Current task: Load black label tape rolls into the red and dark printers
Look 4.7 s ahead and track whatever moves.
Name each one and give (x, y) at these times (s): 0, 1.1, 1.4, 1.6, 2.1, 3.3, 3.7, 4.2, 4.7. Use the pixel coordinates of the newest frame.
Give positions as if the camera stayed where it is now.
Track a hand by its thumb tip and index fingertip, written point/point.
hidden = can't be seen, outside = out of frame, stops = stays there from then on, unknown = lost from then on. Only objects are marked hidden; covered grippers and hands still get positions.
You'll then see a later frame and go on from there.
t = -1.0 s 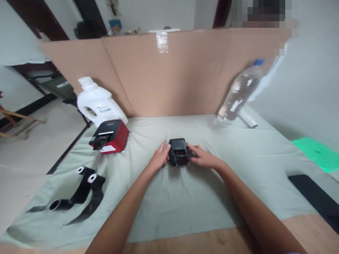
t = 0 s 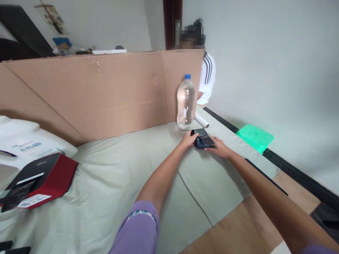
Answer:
red printer with black lid: (42, 181) (44, 179) (102, 161) (129, 159) (137, 163) stops
black label tape roll: hidden hidden hidden hidden hidden (138, 156) (126, 158) (11, 188) (41, 181)
left hand: (198, 133)/(195, 131) (19, 184)/(29, 177) (81, 166)/(90, 156) (113, 164)/(120, 154) (122, 169)/(126, 160) (137, 159)/(143, 153) (127, 157)/(134, 148) (27, 170)/(22, 175) (50, 177)/(44, 172)

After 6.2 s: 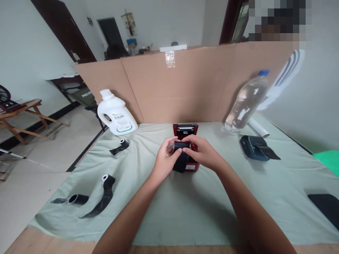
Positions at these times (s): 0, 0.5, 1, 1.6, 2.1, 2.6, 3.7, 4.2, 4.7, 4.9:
black label tape roll: (123, 144) (123, 144) (123, 144) (123, 144) (123, 144) (123, 144) hidden (96, 161) (97, 171) (97, 176)
left hand: (182, 148)/(178, 138) (190, 166)/(186, 151) (187, 162)/(183, 150) (191, 168)/(196, 164) (176, 150)/(176, 146) (176, 150)/(174, 146) (138, 139)/(133, 135) (97, 160)/(102, 153) (126, 156)/(123, 150) (176, 145)/(177, 144)
right hand: (184, 149)/(181, 144) (190, 142)/(187, 140) (188, 144)/(185, 146) (196, 130)/(196, 134) (197, 147)/(196, 137) (197, 149)/(195, 137) (199, 148)/(196, 140) (198, 148)/(196, 141) (201, 153)/(197, 144) (184, 166)/(192, 144)

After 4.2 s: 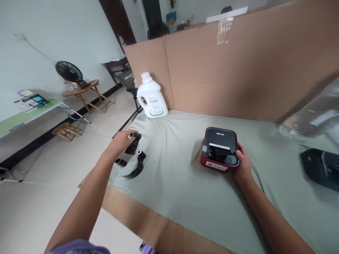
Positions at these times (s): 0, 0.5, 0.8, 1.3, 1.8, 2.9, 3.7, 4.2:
small dark printer: (322, 168) (322, 168) (322, 168) (322, 168) (322, 168) (237, 162) (217, 161) (218, 160)
red printer with black lid: (220, 149) (221, 149) (219, 147) (155, 125) stops
black label tape roll: (135, 138) (134, 145) (134, 149) stops
left hand: (135, 137)/(139, 132) (158, 140)/(156, 134) (208, 141)/(209, 140) (147, 119)/(150, 123) (140, 112)/(147, 115) (219, 224)/(231, 205) (197, 155)/(202, 147) (198, 159)/(206, 151)
right hand: (236, 150)/(234, 141) (238, 156)/(234, 144) (215, 165)/(229, 143) (152, 135)/(157, 119) (177, 143)/(178, 133) (227, 157)/(241, 151) (232, 156)/(229, 148) (225, 168)/(227, 151)

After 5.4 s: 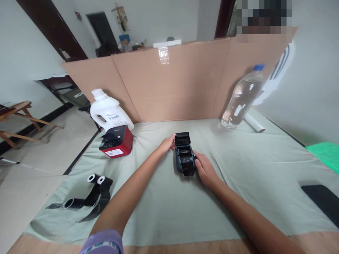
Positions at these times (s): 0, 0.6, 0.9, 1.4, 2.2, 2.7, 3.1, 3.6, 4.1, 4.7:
black label tape roll: (104, 182) (104, 182) (104, 182) (104, 182) (104, 182) (101, 183) (104, 183) (168, 159) (182, 151) (183, 152)
black label tape roll: (184, 152) (189, 150) (185, 151) (183, 150) (146, 167) (124, 177) stops
left hand: (175, 133)/(179, 142) (186, 154)/(185, 150) (184, 152)/(182, 152) (184, 149)/(182, 146) (126, 174)/(121, 173) (104, 179)/(103, 177) (106, 181)/(111, 173) (166, 163)/(166, 151) (188, 168)/(174, 156) (188, 174)/(180, 163)
right hand: (196, 160)/(191, 152) (198, 157)/(192, 154) (199, 157)/(194, 155) (198, 157)/(193, 156) (201, 156)/(195, 157) (201, 156)/(195, 157) (200, 156)/(195, 156) (177, 159)/(170, 151) (187, 149)/(182, 147) (187, 148)/(181, 145)

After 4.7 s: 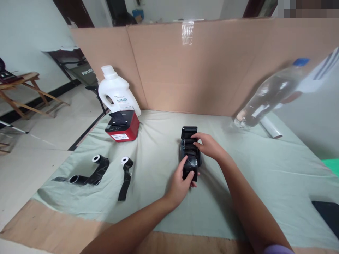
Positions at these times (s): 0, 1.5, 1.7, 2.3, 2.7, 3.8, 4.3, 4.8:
small dark printer: (190, 150) (190, 155) (190, 155) (197, 156) (256, 144) (260, 143) stops
red printer with black lid: (123, 126) (123, 126) (123, 126) (123, 126) (123, 126) (123, 126) (125, 126) (135, 123)
left hand: (194, 170)/(185, 157) (197, 177)/(199, 166) (197, 178)/(199, 167) (195, 145)/(193, 142) (254, 133)/(248, 136) (170, 120)/(172, 120) (113, 121)/(114, 122) (127, 121)/(130, 115)
right hand: (195, 143)/(189, 139) (194, 148)/(193, 141) (194, 149)/(193, 140) (204, 170)/(204, 147) (262, 154)/(264, 138) (307, 179)/(297, 169) (150, 137)/(149, 129) (140, 137)/(146, 117)

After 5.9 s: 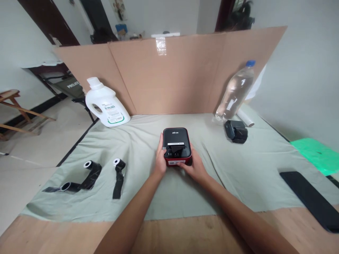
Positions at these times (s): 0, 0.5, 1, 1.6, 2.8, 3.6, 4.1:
black label tape roll: hidden hidden hidden (175, 144) (110, 140) (105, 161) (98, 161)
black label tape roll: (119, 164) (119, 164) (119, 164) (119, 164) (119, 164) (119, 164) (141, 152)
left hand: (166, 149)/(162, 133) (165, 149)/(163, 135) (165, 151)/(159, 135) (167, 142)/(173, 139) (116, 141)/(112, 139) (108, 153)/(101, 149) (134, 152)/(134, 150)
right hand: (177, 163)/(187, 141) (178, 163)/(188, 142) (178, 163)/(188, 142) (180, 163)/(188, 143) (179, 162)/(187, 142) (179, 162)/(186, 142) (184, 155)/(186, 141)

